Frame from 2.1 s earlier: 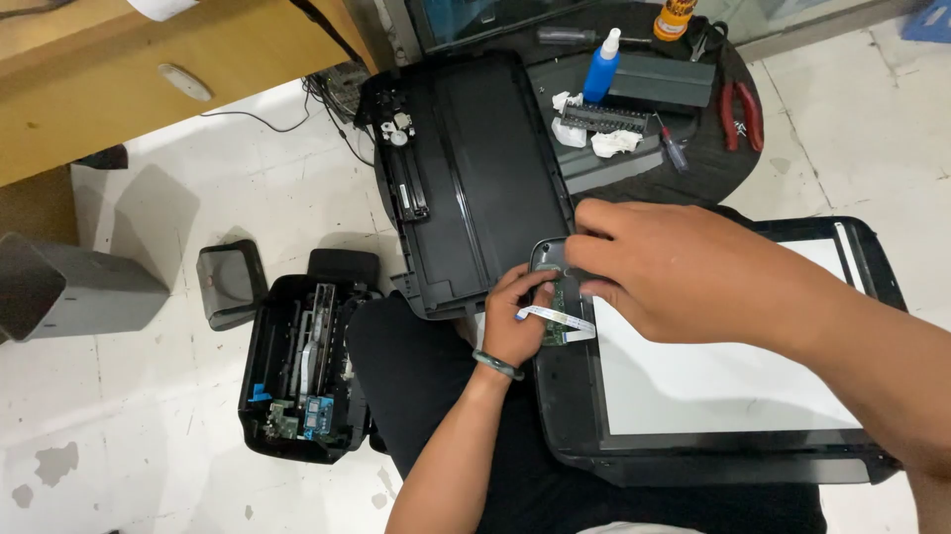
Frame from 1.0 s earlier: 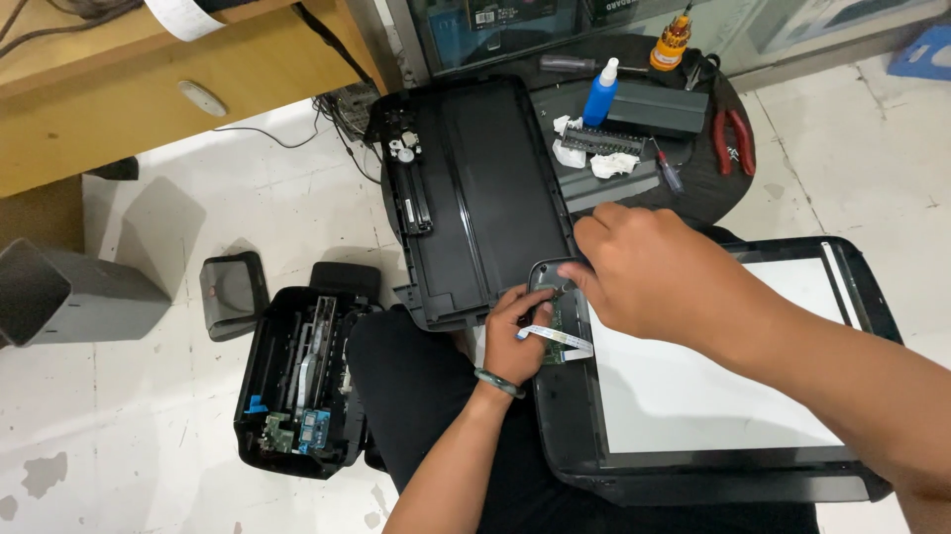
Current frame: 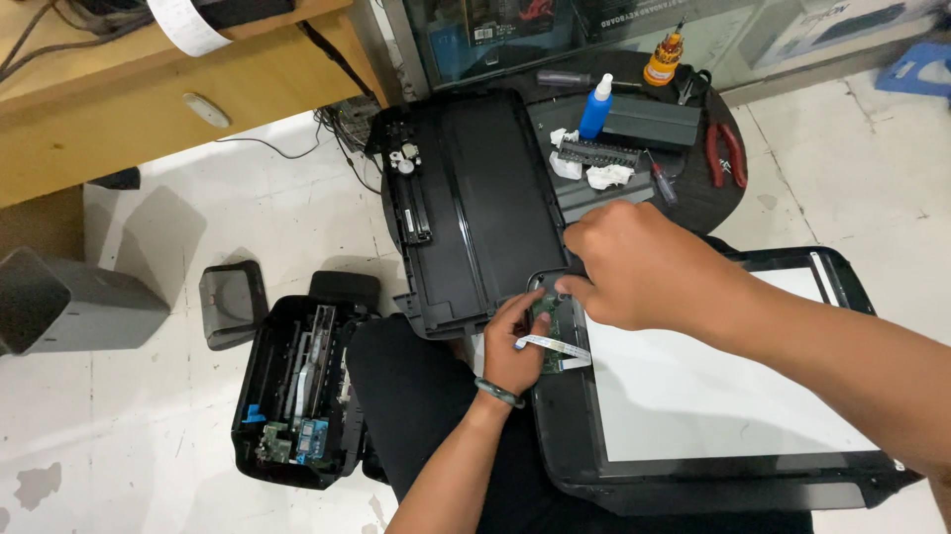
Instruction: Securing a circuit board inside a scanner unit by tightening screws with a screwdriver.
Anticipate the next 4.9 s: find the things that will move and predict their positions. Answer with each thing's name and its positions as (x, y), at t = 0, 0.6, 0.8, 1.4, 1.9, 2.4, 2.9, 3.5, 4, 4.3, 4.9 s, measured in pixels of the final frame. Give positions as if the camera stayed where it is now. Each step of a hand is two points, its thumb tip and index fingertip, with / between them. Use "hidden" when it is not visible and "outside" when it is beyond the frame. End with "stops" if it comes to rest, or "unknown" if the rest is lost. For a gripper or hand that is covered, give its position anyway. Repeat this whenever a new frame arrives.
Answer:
black-handled screwdriver: (572, 267) (590, 269) (571, 287) hidden hidden (658, 190) (582, 78) (542, 98) (532, 110) (532, 109) (514, 97)
black scanner unit with white panel and green circuit board: (713, 378) (717, 380) (722, 377) (726, 377) (729, 377) (717, 383) (737, 380) (709, 359) (705, 352) (701, 351) (723, 354)
white ribbon cable with blue tip: (557, 346) (559, 345) (561, 344) (564, 346) (565, 347) (561, 344) (562, 359) (597, 371) (587, 362) (572, 346) (576, 342)
left hand: (541, 314)/(543, 287) (543, 313)/(552, 302) (545, 314)/(556, 303) (552, 317)/(559, 307) (547, 316)/(553, 298) (548, 319)/(537, 280) (552, 322)/(535, 276) (571, 373)/(537, 277) (555, 371)/(543, 273) (553, 364)/(546, 274) (561, 362)/(555, 274)
right hand: (567, 279)/(585, 261) (595, 284)/(584, 243) (570, 298)/(580, 268) (573, 280)/(600, 275) (594, 281)/(616, 258) (709, 195)/(700, 202) (561, 126)/(572, 129) (565, 128)/(563, 121) (558, 133)/(557, 125) (561, 133)/(556, 124) (541, 115)/(541, 100)

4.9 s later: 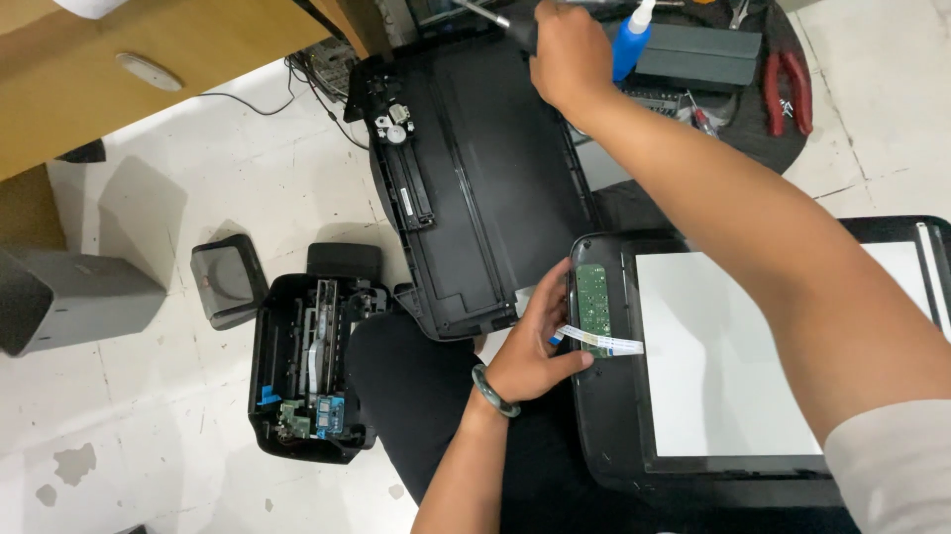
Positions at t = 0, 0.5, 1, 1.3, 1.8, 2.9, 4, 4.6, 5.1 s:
black-handled screwdriver: (513, 28) (634, 196) (673, 375) (690, 356) (691, 373) (614, 355) (632, 344) (632, 340) (616, 355)
black scanner unit with white panel and green circuit board: (780, 360) (786, 377) (798, 390) (792, 386) (792, 373) (796, 384) stops
white ribbon cable with blue tip: (599, 341) (602, 349) (661, 424) (680, 377) (665, 382) (607, 380) (597, 368) (586, 365) (589, 367)
left hand: (582, 364)/(572, 261) (566, 319)/(553, 267) (589, 361)/(565, 266) (579, 365)/(564, 270) (575, 369)/(536, 269) (577, 384)/(588, 361) (597, 360)/(599, 344) (592, 355)/(593, 343) (593, 350)/(590, 342)
right hand: (547, 50)/(548, 30) (613, 263)/(626, 244) (683, 412)/(691, 415) (713, 404)/(683, 392) (703, 412)/(674, 404) (624, 366)/(618, 351) (615, 364)/(624, 348) (605, 360)/(617, 343) (624, 369)/(610, 343)

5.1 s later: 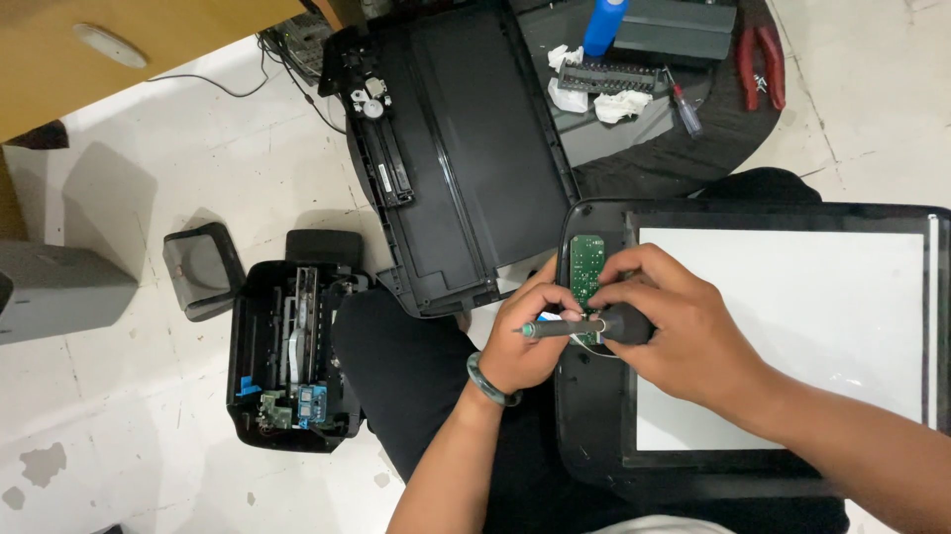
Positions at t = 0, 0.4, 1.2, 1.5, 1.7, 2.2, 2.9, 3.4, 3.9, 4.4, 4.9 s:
black-handled screwdriver: (602, 325) (597, 341) (592, 321) (590, 321) (586, 320) (580, 333) (618, 295) (623, 299) (657, 283) (631, 259) (632, 295)
black scanner unit with white panel and green circuit board: (768, 347) (767, 348) (767, 345) (769, 345) (769, 345) (768, 345) (772, 346) (772, 346) (774, 345) (767, 339) (751, 321)
white ribbon cable with blue tip: (575, 338) (565, 329) (581, 334) (580, 333) (581, 332) (565, 317) (594, 339) (594, 344) (589, 326) (597, 330) (594, 338)
left hand: (579, 321)/(576, 314) (578, 310)/(578, 313) (581, 310)/(570, 282) (576, 305)/(571, 280) (577, 305)/(571, 280) (573, 304)/(568, 277) (576, 322)/(580, 313) (579, 333)/(579, 321) (570, 336)/(572, 317) (590, 318)/(585, 309) (588, 334)/(587, 321)
right hand: (610, 339)/(595, 313) (599, 331)/(593, 311) (611, 326)/(603, 302) (606, 326)/(603, 306) (607, 328)/(600, 302) (613, 333)/(595, 305) (632, 323)/(621, 297) (641, 321)/(620, 298) (668, 305)/(648, 280) (608, 308)/(599, 289) (599, 337)/(598, 318)

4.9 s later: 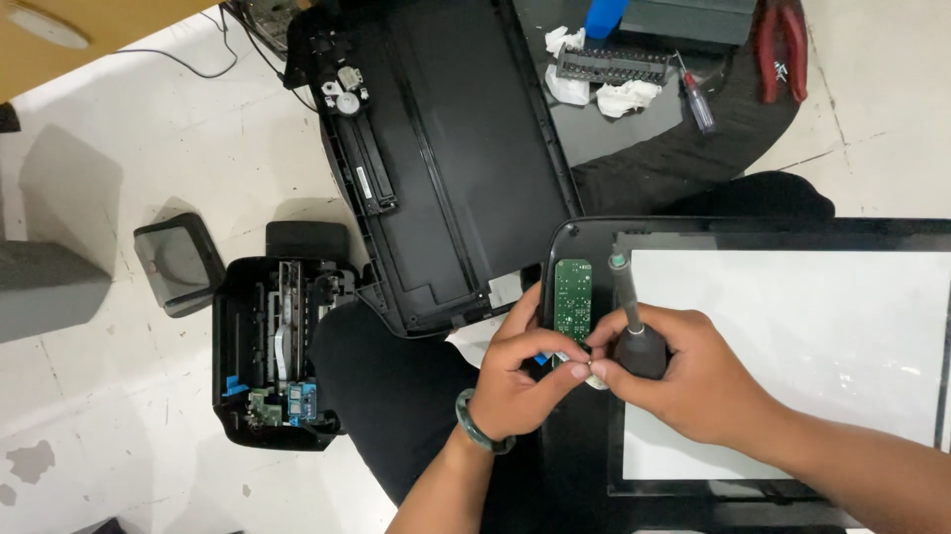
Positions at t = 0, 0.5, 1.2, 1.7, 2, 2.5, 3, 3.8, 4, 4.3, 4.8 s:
black-handled screwdriver: (636, 329) (663, 305) (633, 294) (621, 318) (611, 320) (623, 257) (597, 300) (580, 324) (577, 319) (570, 316) (566, 303)
black scanner unit with white panel and green circuit board: (770, 371) (768, 367) (775, 390) (770, 394) (773, 388) (767, 388) stops
left hand: (587, 373)/(586, 361) (575, 360)/(556, 321) (586, 352)/(585, 341) (588, 354)/(588, 327) (589, 353)/(587, 312) (575, 353)/(552, 270) (578, 353)/(548, 266) (572, 358)/(539, 266) stops
right hand: (599, 375)/(597, 354) (627, 355)/(618, 337) (608, 341)/(596, 320) (595, 334)/(602, 325) (597, 331)/(601, 332) (626, 297)/(618, 275) (614, 307)/(590, 278) (602, 330)/(578, 304) (600, 328)/(573, 300) (597, 325)/(567, 303) (582, 316)/(567, 298)

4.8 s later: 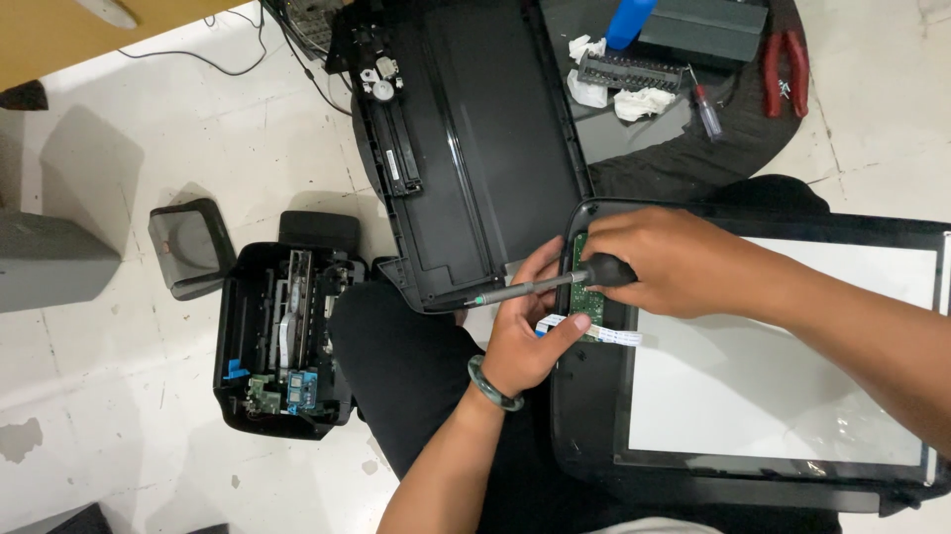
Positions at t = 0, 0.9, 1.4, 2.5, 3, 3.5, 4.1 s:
black-handled screwdriver: (584, 274) (639, 208) (814, 199) (746, 197) stops
left hand: (586, 323)/(557, 242) (581, 320)/(565, 246) (577, 314)/(556, 240) (585, 293)/(567, 231) stops
right hand: (599, 286)/(585, 271) (665, 255)/(617, 209) (823, 281)/(906, 221) (793, 173)/(921, 80) (787, 196)/(920, 122) (778, 200)/(890, 124) (784, 187)/(913, 121)

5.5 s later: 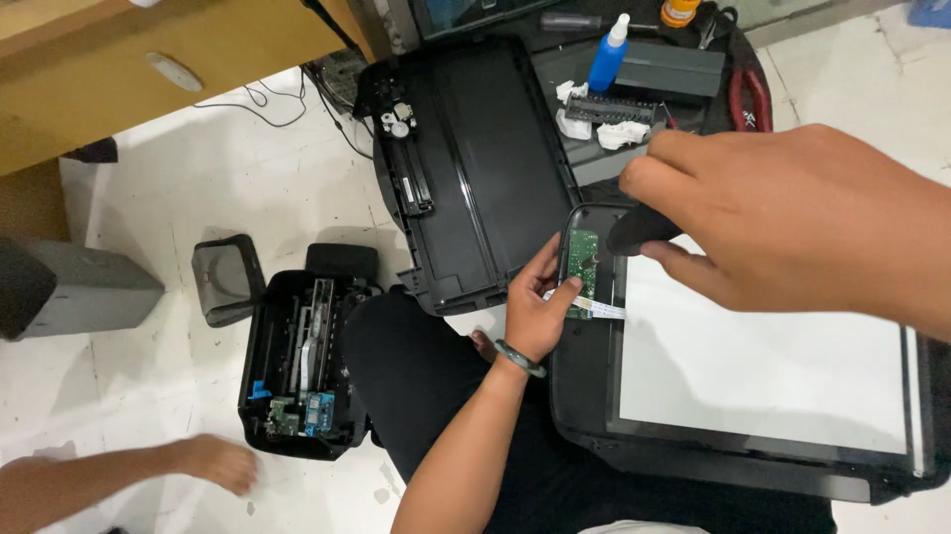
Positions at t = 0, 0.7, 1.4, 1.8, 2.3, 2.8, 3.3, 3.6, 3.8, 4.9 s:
black-handled screwdriver: (632, 230) (615, 247) (613, 247) (603, 255) (619, 243) (630, 234) (608, 244) (595, 261) (609, 241) (615, 250)
right hand: (673, 236)/(670, 185) (660, 234)/(671, 212) (641, 283)/(630, 203) (614, 241)/(652, 219) (621, 223)/(653, 186) (645, 207)/(670, 186) (613, 238)/(649, 191) (661, 233)/(639, 214) (603, 253)/(637, 185) (685, 209)/(656, 195)

